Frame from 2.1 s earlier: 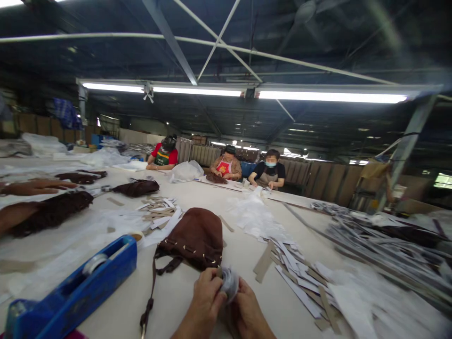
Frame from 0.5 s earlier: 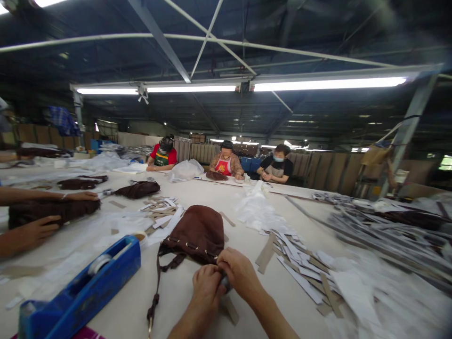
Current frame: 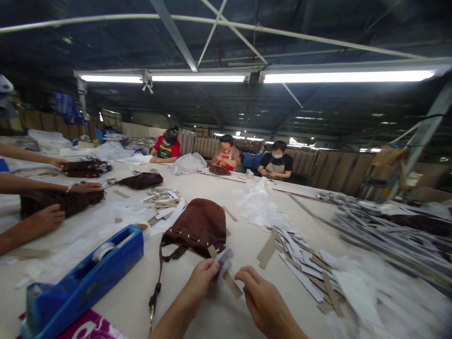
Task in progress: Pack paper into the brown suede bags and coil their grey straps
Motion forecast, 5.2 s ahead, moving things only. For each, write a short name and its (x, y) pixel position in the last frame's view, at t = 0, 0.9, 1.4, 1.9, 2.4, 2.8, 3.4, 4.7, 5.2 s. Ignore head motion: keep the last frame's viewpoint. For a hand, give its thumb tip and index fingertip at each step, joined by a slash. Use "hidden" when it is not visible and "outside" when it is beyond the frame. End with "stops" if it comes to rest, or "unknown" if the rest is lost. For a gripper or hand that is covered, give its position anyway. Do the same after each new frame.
coiled grey strap: (223, 262) (220, 271) (223, 280) (224, 276) stops
tan and white paper strip: (225, 272) (223, 276) (226, 286) (228, 284) (229, 284) hidden hidden hidden hidden
left hand: (222, 263)/(223, 271) (219, 286)/(227, 279) (220, 292)/(229, 287) (224, 292)/(226, 285) (220, 292)/(225, 277) (226, 286)/(229, 279) (222, 287)/(228, 283) (223, 288)/(228, 282) (230, 288)/(230, 275)
right hand: (245, 289)/(233, 283) (224, 279)/(223, 278) (225, 279)/(222, 282) (229, 277)/(226, 280) (226, 275)/(227, 278) (228, 273)/(225, 271) (230, 276)/(230, 285) (233, 277)/(229, 284) (235, 271)/(232, 276)

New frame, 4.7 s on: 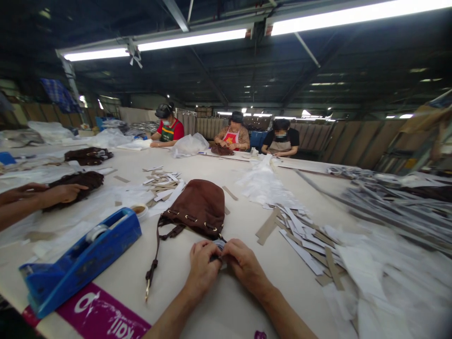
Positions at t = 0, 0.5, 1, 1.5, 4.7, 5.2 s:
coiled grey strap: (219, 250) (219, 253) (220, 252) (219, 251) (226, 249) (229, 255)
tan and white paper strip: hidden hidden hidden hidden (224, 247) (228, 256)
left hand: (217, 263)/(222, 258) (223, 263)/(224, 252) (224, 260)/(225, 249) (221, 255)/(221, 252) (227, 257)/(229, 261) (229, 262)/(230, 266)
right hand: (227, 254)/(222, 260) (228, 248)/(226, 253) (229, 243)/(226, 250) (225, 244)/(225, 251) unknown

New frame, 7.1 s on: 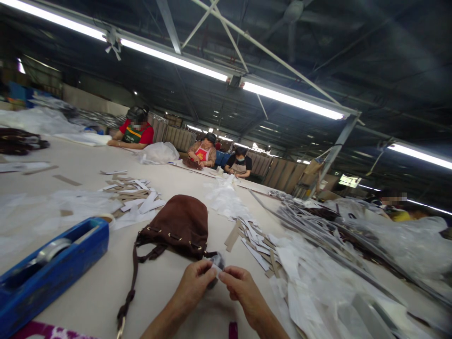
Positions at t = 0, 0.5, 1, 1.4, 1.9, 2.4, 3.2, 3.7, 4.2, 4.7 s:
coiled grey strap: (216, 266) (215, 264) (214, 265) (216, 268) (224, 274) (224, 276) stops
tan and white paper strip: (215, 269) (215, 269) (217, 273) (216, 274) (230, 274) (228, 278) stops
left hand: (217, 269)/(218, 276) (213, 268)/(218, 266) (210, 276)/(220, 280) (208, 276)/(220, 278) (209, 271)/(220, 260) (215, 272)/(228, 276) (213, 284)/(223, 280) (215, 269)/(218, 279) (219, 275)/(216, 287) (213, 268)/(210, 277)
right hand: (220, 274)/(224, 282) (216, 270)/(216, 272) (218, 273)/(218, 274) (217, 274)/(212, 267) (235, 274)/(225, 267) (234, 277)/(224, 267) (232, 282)/(223, 274) (231, 281)/(223, 272) stops

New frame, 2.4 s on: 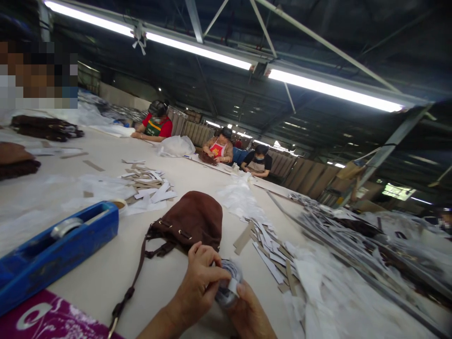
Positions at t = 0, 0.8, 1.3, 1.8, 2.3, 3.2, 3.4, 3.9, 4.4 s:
tan and white paper strip: (232, 285) (231, 290) (231, 287) (231, 288) (233, 288) (225, 295) (223, 297) (225, 293) (226, 288)
left hand: (218, 276)/(232, 283) (215, 288)/(227, 286) (218, 273)/(221, 284) (222, 280)/(217, 293) (217, 271)/(212, 280) (222, 263)/(212, 288) (221, 268)/(212, 290) (215, 283)/(210, 287) (221, 284)/(215, 293)
right hand: (240, 287)/(230, 271) (237, 292)/(227, 279) (236, 290)/(227, 277) (234, 291)/(225, 275) (236, 290)/(225, 276) (227, 299)/(220, 281) (226, 301)/(219, 283) (227, 298)/(219, 277) (227, 291)/(220, 277)

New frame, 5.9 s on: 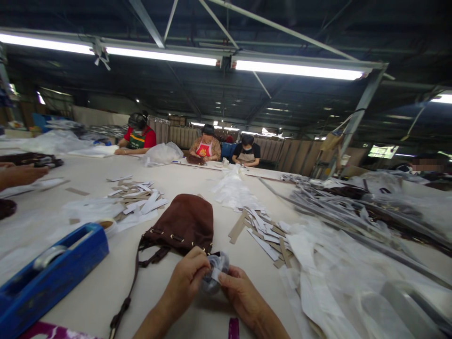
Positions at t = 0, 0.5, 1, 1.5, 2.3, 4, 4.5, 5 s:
coiled grey strap: (215, 270) (216, 274) (215, 265) (212, 258) (213, 256) hidden hidden (207, 261)
tan and white paper strip: (216, 274) (216, 281) (214, 271) (211, 263) (211, 260) hidden hidden hidden
left hand: (208, 265)/(209, 278) (213, 275)/(214, 278) (212, 265)/(211, 273) (208, 268)/(212, 253) (206, 262)/(209, 253) unknown
right hand: (217, 277)/(210, 266) (216, 284)/(208, 273) (217, 275)/(210, 259) (210, 264)/(208, 255) (213, 259)/(208, 253) outside outside outside

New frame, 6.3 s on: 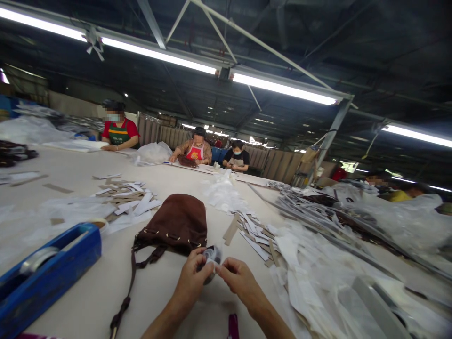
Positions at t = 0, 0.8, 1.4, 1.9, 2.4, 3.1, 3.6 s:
coiled grey strap: (211, 260) (214, 267) (212, 263) (211, 270) (213, 269) (214, 270) (213, 266)
tan and white paper strip: (212, 265) (216, 272) (213, 267) (216, 271) (216, 275) stops
left hand: (213, 262)/(210, 271) (215, 269)/(209, 277) (215, 275)/(207, 269) (203, 262)/(207, 261) (210, 264)/(212, 269) (205, 269)/(208, 274) (209, 276)/(211, 281)
right hand: (217, 266)/(224, 277) (217, 273)/(220, 277) (220, 265)/(218, 270) (222, 270)/(218, 271) (221, 273)/(215, 268) (219, 277)/(213, 274) (216, 274)/(210, 271)

